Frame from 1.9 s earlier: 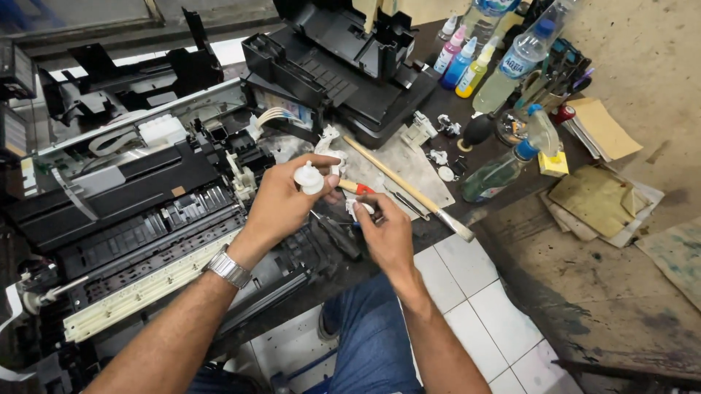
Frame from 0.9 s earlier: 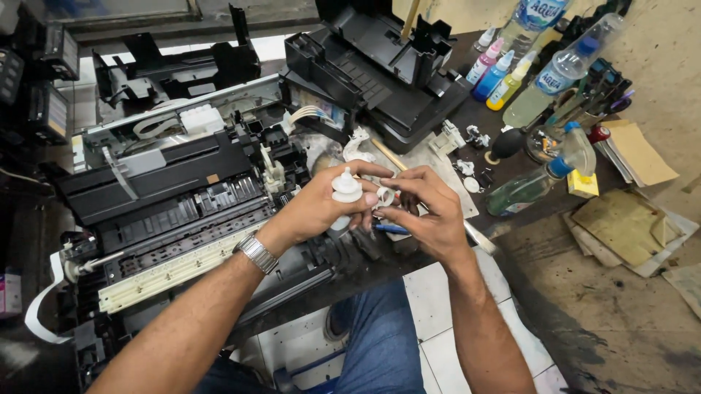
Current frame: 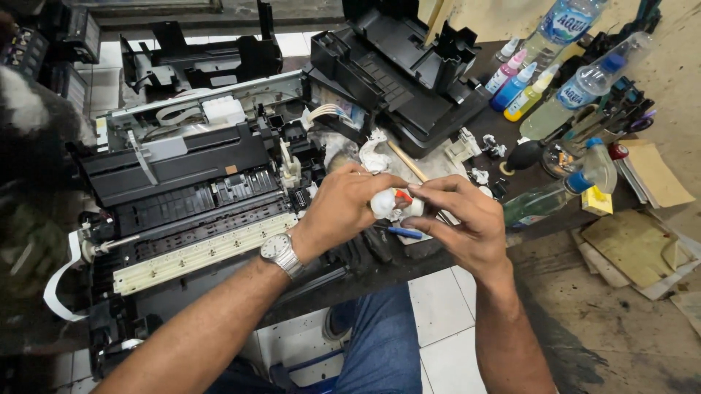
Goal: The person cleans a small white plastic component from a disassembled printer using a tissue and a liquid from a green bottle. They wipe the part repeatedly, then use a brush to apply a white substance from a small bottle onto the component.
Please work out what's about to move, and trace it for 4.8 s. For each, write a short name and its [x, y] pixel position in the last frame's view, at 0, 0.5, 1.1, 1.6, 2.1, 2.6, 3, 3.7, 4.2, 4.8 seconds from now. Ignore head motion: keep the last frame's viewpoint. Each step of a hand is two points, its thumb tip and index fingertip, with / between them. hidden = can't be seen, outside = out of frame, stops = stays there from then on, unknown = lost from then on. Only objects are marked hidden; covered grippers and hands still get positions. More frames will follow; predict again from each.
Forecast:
white plastic gear assembly: [383, 204] [388, 203] [398, 202] [393, 194] [396, 194] [399, 189] [387, 178] [375, 166] stops
left hand: [405, 202]/[409, 185] [398, 206]/[383, 189] [377, 209]/[412, 153] [380, 201]/[402, 143] [384, 221]/[417, 160] [410, 198]/[423, 161] [389, 179]/[393, 166] [364, 151]/[385, 151] [370, 154]/[389, 156] [375, 159]/[388, 156]
right hand: [406, 218]/[413, 188] [378, 213]/[393, 186] [384, 213]/[404, 187] [392, 212]/[404, 178] [393, 209]/[404, 180] [395, 208]/[408, 179] [456, 168]/[461, 160] [439, 190]/[444, 185] [434, 188]/[446, 182] [442, 176]/[444, 165]

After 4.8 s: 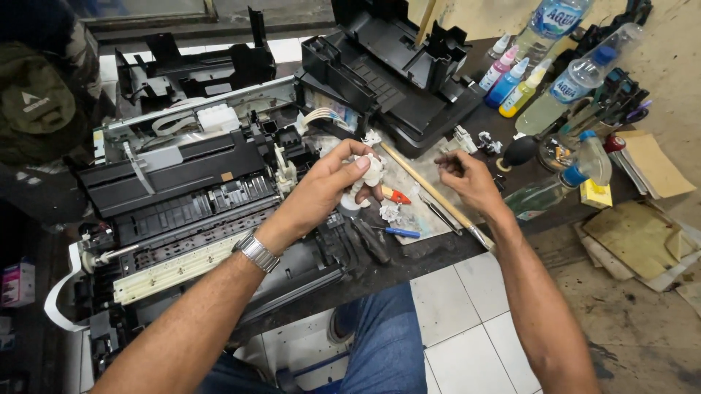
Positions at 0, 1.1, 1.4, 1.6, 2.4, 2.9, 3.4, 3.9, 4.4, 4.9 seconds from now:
white plastic gear assembly: [370, 170] [363, 170] [369, 167] [370, 167] [376, 169] [378, 168] [379, 168] [380, 169] [382, 174] [380, 181]
left hand: [365, 162]/[378, 158] [367, 160]/[375, 156] [370, 164]/[375, 158] [371, 166]/[375, 160] [370, 172]/[381, 163] [371, 181]/[386, 157] [373, 178]/[385, 158] [375, 183]/[383, 157] [382, 188]/[391, 167] [378, 192]/[394, 178]
right hand: [437, 175]/[438, 164] [385, 181]/[384, 174] [384, 178]/[398, 163] [383, 178]/[399, 164] [388, 181]/[397, 159] [389, 182]/[396, 159] [391, 183]/[398, 160] [393, 181]/[401, 158] [392, 187]/[398, 163] [402, 186]/[399, 154]

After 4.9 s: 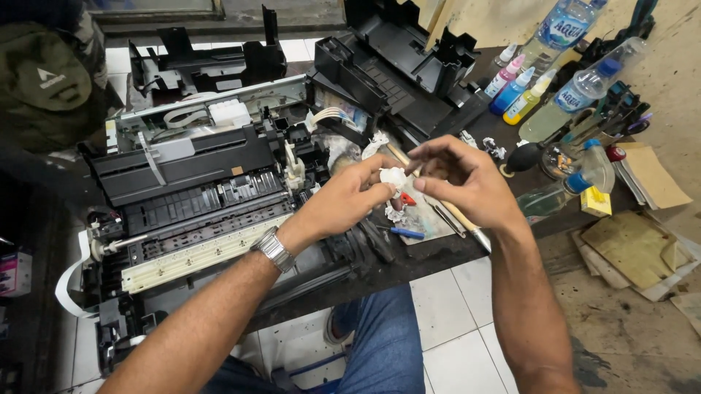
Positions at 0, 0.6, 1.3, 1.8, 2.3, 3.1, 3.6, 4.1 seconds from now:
white plastic gear assembly: [393, 180] [400, 186] [396, 178] [396, 174] [397, 177] [405, 198] [401, 205] [402, 198]
left hand: [391, 190]/[407, 177] [396, 200]/[412, 180] [390, 187]/[408, 149] [391, 185]/[407, 147] [390, 190]/[407, 153] [399, 214]/[419, 191] [402, 225]/[419, 206] [404, 209]/[418, 193]
right hand: [415, 185]/[412, 154] [403, 197]/[394, 175] [408, 199]/[421, 178] [406, 200]/[421, 179] [406, 199]/[414, 175] [412, 205]/[411, 187] [410, 211]/[398, 194] [406, 216]/[396, 185]

